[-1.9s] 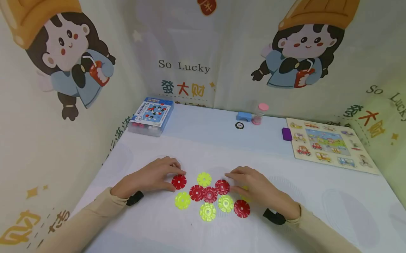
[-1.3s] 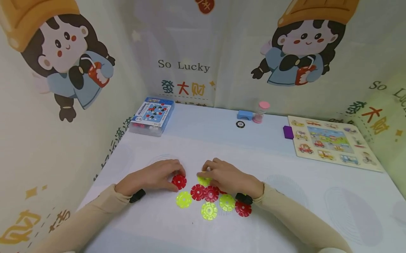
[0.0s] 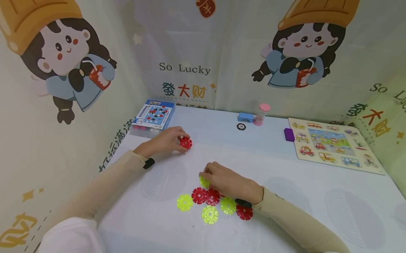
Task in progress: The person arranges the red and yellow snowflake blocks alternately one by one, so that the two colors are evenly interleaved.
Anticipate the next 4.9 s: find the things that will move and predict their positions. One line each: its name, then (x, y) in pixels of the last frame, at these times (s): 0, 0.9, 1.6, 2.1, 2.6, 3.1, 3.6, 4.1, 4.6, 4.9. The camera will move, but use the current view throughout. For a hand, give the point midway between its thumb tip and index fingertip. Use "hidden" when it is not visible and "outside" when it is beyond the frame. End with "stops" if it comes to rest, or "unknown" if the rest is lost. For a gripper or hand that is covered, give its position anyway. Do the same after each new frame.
yellow snowflake block: (204, 181) (208, 166) (199, 140) stops
red snowflake block: (199, 195) (199, 195) (199, 195) (199, 195) (198, 195) (198, 197) (197, 182) (213, 142) stops
left hand: (187, 147) (190, 140) (190, 140) (192, 140) (202, 142) stops
right hand: (204, 186) (208, 169) (198, 141) (198, 144) (195, 201) (196, 202) (194, 187) (211, 145) (210, 145) (203, 155)

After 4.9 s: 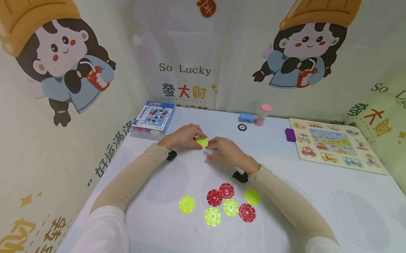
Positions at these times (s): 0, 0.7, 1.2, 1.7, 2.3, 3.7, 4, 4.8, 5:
yellow snowflake block: (187, 204) (186, 207) (188, 209) (206, 172) (226, 145) stops
red snowflake block: (214, 197) (214, 197) (214, 197) (214, 197) (214, 197) (213, 196) (213, 196) (241, 147) (239, 148)
left hand: (204, 144) (215, 146) (215, 146) (215, 146) (215, 146) (227, 148) stops
right hand: (205, 157) (183, 213) (186, 217) (203, 178) (223, 148) (209, 202) (209, 203) (239, 150) (237, 150)

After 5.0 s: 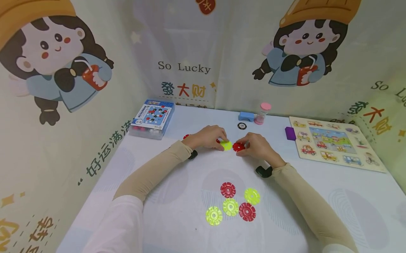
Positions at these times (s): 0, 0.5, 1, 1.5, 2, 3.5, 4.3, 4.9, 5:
yellow snowflake block: (214, 216) (214, 216) (213, 216) (214, 217) (215, 219) (248, 148) (251, 151) stops
left hand: (227, 147) (228, 147) (237, 148) (239, 149) unknown
right hand: (237, 149) (233, 155) (209, 226) (213, 224) (214, 224) (242, 163) (227, 195) stops

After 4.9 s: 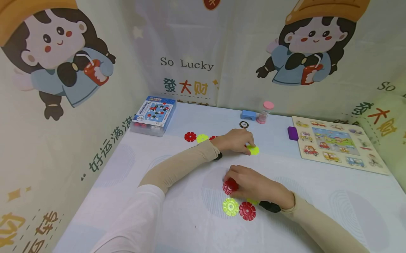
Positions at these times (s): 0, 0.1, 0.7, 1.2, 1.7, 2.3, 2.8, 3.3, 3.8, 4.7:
red snowflake block: (230, 186) (230, 188) (261, 156) (266, 152) (267, 153) (267, 153) (267, 153) (267, 153) (267, 153) hidden
yellow snowflake block: (231, 207) (231, 207) (231, 207) (231, 207) (231, 207) (232, 207) (232, 210) (279, 160) (280, 156) (281, 157)
left hand: (254, 151) (254, 151) (254, 152) (254, 152) (256, 151) (268, 156) (267, 154) (267, 154) (267, 154) (282, 159)
right hand: (228, 193) (228, 193) (258, 161) (266, 155) (251, 172) (230, 214) (230, 214) (277, 163) (280, 158) (252, 202)

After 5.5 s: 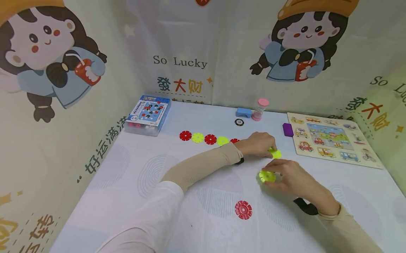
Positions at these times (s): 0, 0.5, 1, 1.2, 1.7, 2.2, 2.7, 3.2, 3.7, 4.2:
red snowflake block: (244, 210) (244, 210) (244, 210) (244, 210) (244, 210) (244, 208) (247, 207) (291, 159) (288, 158) (289, 158)
yellow snowflake block: (267, 176) (289, 157) (290, 157) (290, 157) (274, 196) (273, 199) (272, 201) stops
left hand: (276, 156) (277, 156) (277, 155) (277, 156) (277, 155) (277, 155) (277, 156) (277, 155) (277, 156) (292, 162)
right hand: (266, 181) (289, 161) (288, 160) (289, 160) (273, 199) (242, 216) (246, 211) (291, 163) (286, 166) (268, 210)

